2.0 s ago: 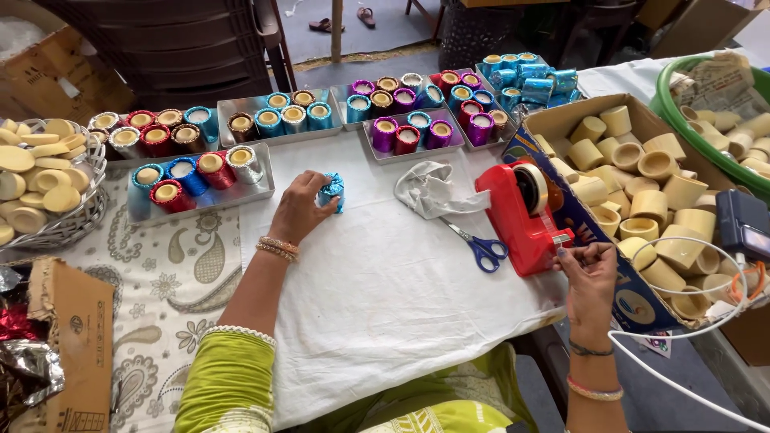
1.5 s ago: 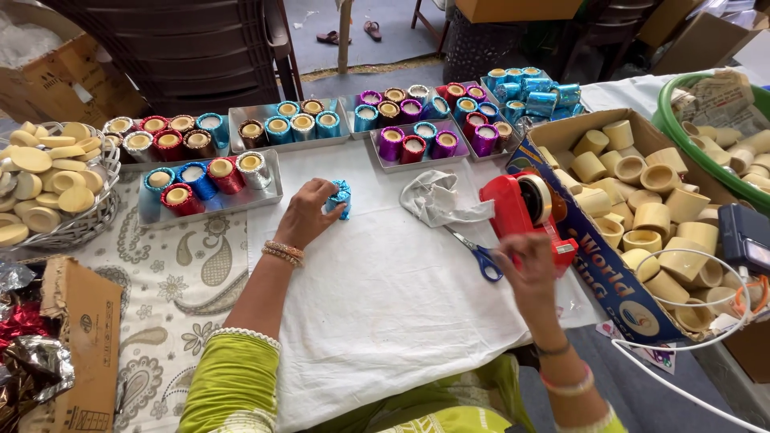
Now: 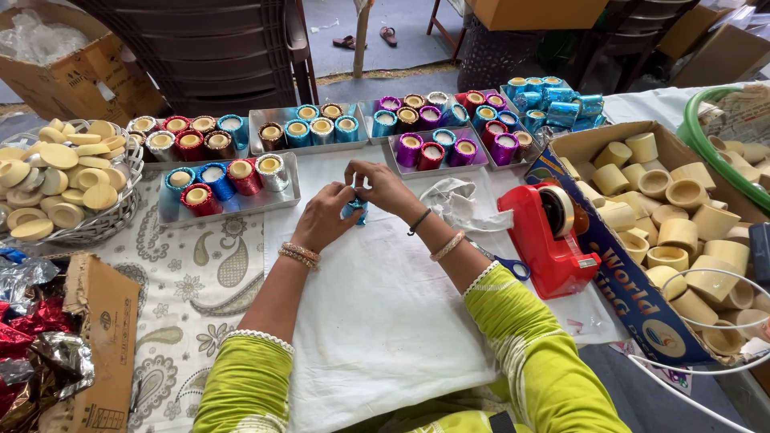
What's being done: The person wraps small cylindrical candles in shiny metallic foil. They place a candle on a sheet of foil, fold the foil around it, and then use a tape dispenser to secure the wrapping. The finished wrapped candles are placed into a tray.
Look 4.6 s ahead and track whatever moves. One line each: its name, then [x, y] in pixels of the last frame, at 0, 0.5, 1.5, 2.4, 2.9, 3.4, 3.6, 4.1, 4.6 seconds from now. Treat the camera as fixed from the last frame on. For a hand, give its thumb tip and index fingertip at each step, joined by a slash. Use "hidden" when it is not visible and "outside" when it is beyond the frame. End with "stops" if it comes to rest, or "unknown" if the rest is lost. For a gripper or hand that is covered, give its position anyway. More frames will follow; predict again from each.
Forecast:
left hand: [360, 212]/[352, 198] [361, 211]/[351, 194] [359, 213]/[350, 195] [355, 197]/[348, 196] [357, 193]/[352, 184] [352, 190]/[349, 186] [351, 189]/[348, 186] [351, 187]/[346, 184] [341, 189]/[336, 178]
right hand: [354, 191]/[353, 181] [360, 189]/[362, 172] [364, 185]/[363, 181] [355, 175]/[357, 180] [355, 179]/[354, 180] [355, 179]/[355, 181] [372, 162]/[362, 169] [355, 184]/[354, 183] [353, 194]/[360, 189]

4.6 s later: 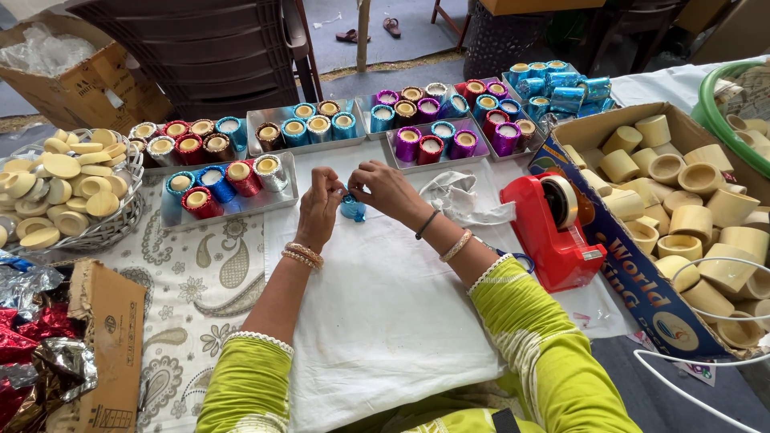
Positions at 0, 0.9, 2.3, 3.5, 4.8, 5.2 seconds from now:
blue foil-wrapped cylindrical candle: [353, 208] [355, 206] [358, 187] [359, 198] stops
left hand: [339, 188]/[333, 177] [345, 204]/[354, 189] [346, 200]/[347, 180] [362, 208]/[351, 179] stops
right hand: [351, 192]/[358, 187] [370, 198]/[355, 199] [357, 202]/[352, 171] [358, 176]/[359, 170] [355, 201]/[349, 185] [355, 181]/[370, 169]

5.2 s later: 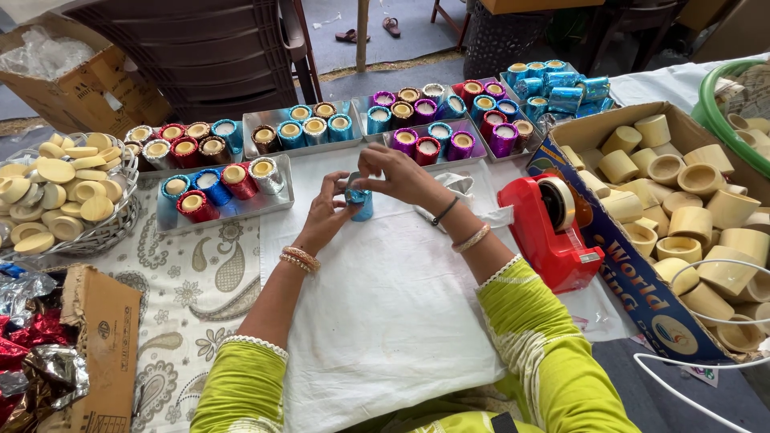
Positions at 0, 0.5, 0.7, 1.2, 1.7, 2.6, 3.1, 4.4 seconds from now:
blue foil-wrapped cylindrical candle: [360, 202] [359, 203] [358, 205] [357, 209] [357, 208] [362, 209] [359, 207] [357, 221]
left hand: [362, 206]/[347, 175] [363, 202]/[349, 178] [359, 199]/[348, 179] [349, 200]/[347, 182] [341, 201]/[342, 201] [357, 213]/[358, 203] [351, 203]/[349, 200] [349, 205]/[344, 203]
right hand: [353, 184]/[369, 171] [358, 207]/[361, 183] [358, 198]/[363, 184] [365, 221]/[354, 207] [365, 218]/[361, 208] [358, 195]/[360, 191] [357, 175]/[353, 175] [353, 204]/[354, 193]

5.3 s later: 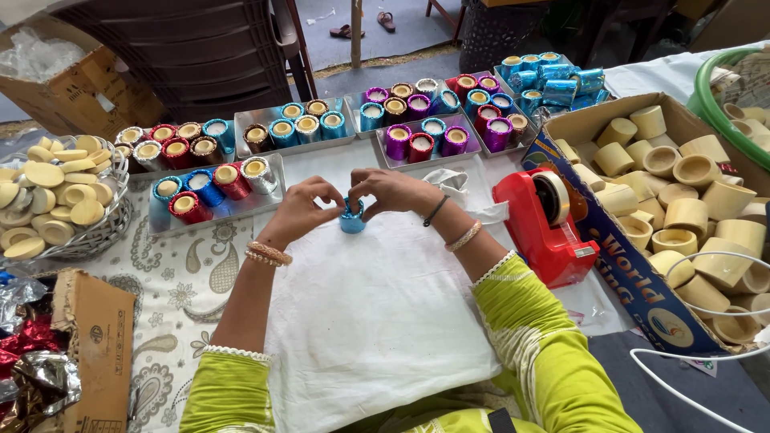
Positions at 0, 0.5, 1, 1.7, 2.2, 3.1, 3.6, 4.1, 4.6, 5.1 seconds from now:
left hand: [343, 213]/[341, 206] [345, 223]/[353, 213] [334, 210]/[339, 200] [346, 222]/[347, 213] [341, 218]/[349, 211] [348, 205]/[343, 202] [341, 197]/[339, 189] [350, 226]/[349, 215] [345, 221]/[344, 210] [346, 223]/[344, 209]
right hand: [361, 225]/[354, 212] [365, 222]/[354, 209] [362, 196]/[355, 185] [357, 198]/[357, 195] [348, 205]/[351, 195] [354, 200]/[358, 198] [364, 187]/[366, 186] [370, 222]/[356, 209] [362, 220]/[355, 209] [364, 220]/[356, 206]

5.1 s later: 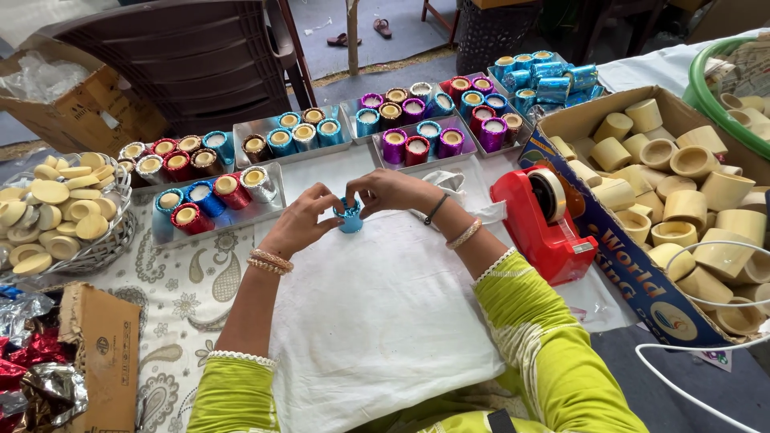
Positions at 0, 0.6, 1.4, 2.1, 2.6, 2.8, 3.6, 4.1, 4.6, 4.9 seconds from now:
left hand: [343, 225]/[341, 212] [345, 224]/[342, 216] [343, 225]/[342, 215] [340, 230]/[341, 211] [337, 197]/[333, 196] [339, 201]/[335, 202] [338, 198]/[334, 195] [351, 224]/[348, 219] [355, 230]/[346, 182] [355, 228]/[341, 182]
right hand: [361, 222]/[352, 208] [358, 220]/[352, 212] [357, 221]/[353, 211] [363, 220]/[350, 204] [344, 201]/[339, 197] [344, 202]/[343, 198] [351, 196]/[349, 193] [351, 195]/[351, 186] [664, 406]/outside [623, 395]/[627, 402]

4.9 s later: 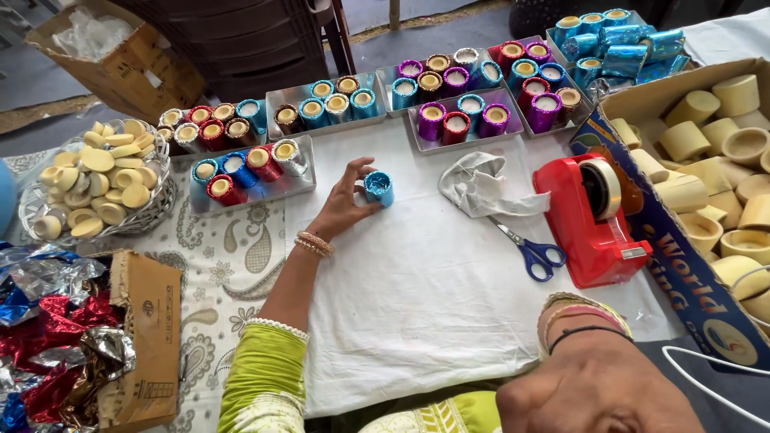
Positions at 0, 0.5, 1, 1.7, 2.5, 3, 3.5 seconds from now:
small round wooden disc: hidden hidden hidden hidden hidden [236, 144] [365, 160]
left hand: [384, 208]/[373, 160] [376, 203]/[375, 191] [339, 177]/[337, 162] [108, 167]/[88, 152] [159, 181]/[124, 166] [225, 139]/[228, 129] [357, 159]/[364, 146]
right hand: outside outside [371, 187]/[369, 164] [378, 195]/[372, 169] [388, 168]/[384, 171] [388, 166]/[385, 169] [462, 167]/[460, 160]

